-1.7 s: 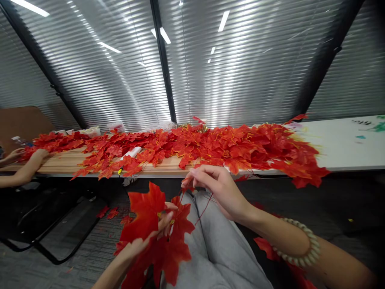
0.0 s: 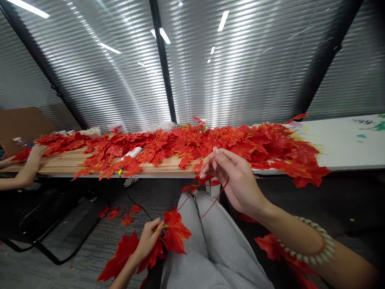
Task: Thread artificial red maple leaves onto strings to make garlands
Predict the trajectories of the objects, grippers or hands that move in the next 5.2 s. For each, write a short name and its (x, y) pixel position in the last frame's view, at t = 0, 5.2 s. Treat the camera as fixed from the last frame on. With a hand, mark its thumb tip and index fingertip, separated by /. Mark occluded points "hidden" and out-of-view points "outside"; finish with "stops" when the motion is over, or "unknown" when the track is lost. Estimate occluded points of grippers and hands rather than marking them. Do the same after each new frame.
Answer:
thin red string: (208, 197) (144, 226)
red artificial maple leaf cluster: (165, 238) (123, 211)
left hand: (164, 221)/(157, 233) (136, 217)/(138, 220)

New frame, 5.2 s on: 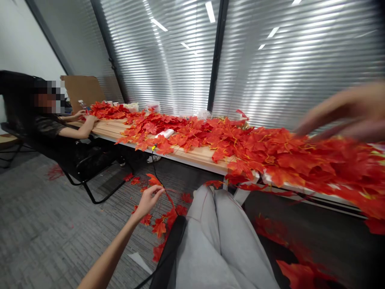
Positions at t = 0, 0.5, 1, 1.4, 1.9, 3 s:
thin red string: (170, 201) (206, 226) (206, 216) (177, 195) (202, 214) (209, 206)
red artificial maple leaf cluster: (154, 181) (172, 170) (174, 170) (171, 173) (169, 182) (161, 185)
red artificial maple leaf: hidden (186, 209) (179, 206) (186, 211) (186, 206) (177, 207)
left hand: (164, 190)/(165, 193) (174, 187)/(176, 189) (174, 191)/(176, 192) (175, 195)/(177, 196) (181, 198)/(182, 198) (167, 202)/(169, 202)

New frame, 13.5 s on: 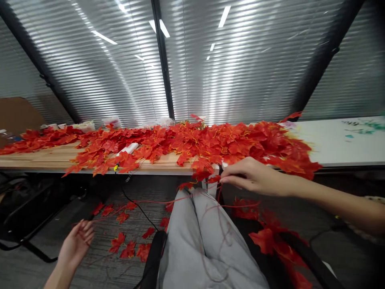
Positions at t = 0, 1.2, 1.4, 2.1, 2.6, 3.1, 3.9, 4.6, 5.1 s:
thin red string: (208, 209) (190, 215) (187, 218) (185, 220) (192, 220) (195, 223) stops
left hand: (90, 223)/(85, 227) (169, 209)/(171, 224) (152, 204)/(154, 217) (128, 214)/(131, 219) (149, 216)/(153, 222) (151, 217)/(155, 224) (157, 221)/(160, 227) stops
right hand: (222, 181)/(223, 187) (205, 197)/(207, 206) (212, 192)/(216, 203) (221, 182)/(224, 191) (219, 185)/(220, 193) (218, 187)/(220, 194) (216, 188)/(217, 196) stops

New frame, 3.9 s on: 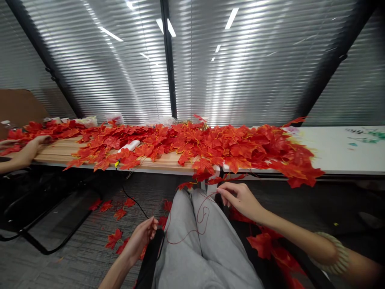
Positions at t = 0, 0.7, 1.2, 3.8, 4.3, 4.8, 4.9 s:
thin red string: (194, 226) (194, 225) (194, 226) (197, 199) (197, 210) (182, 208) (179, 208)
right hand: (218, 189)/(218, 197) (217, 190)/(218, 198) (217, 190)/(218, 198) (310, 130)/(308, 140) (294, 148)/(285, 158) (223, 163)/(220, 174) (221, 165)/(218, 176)

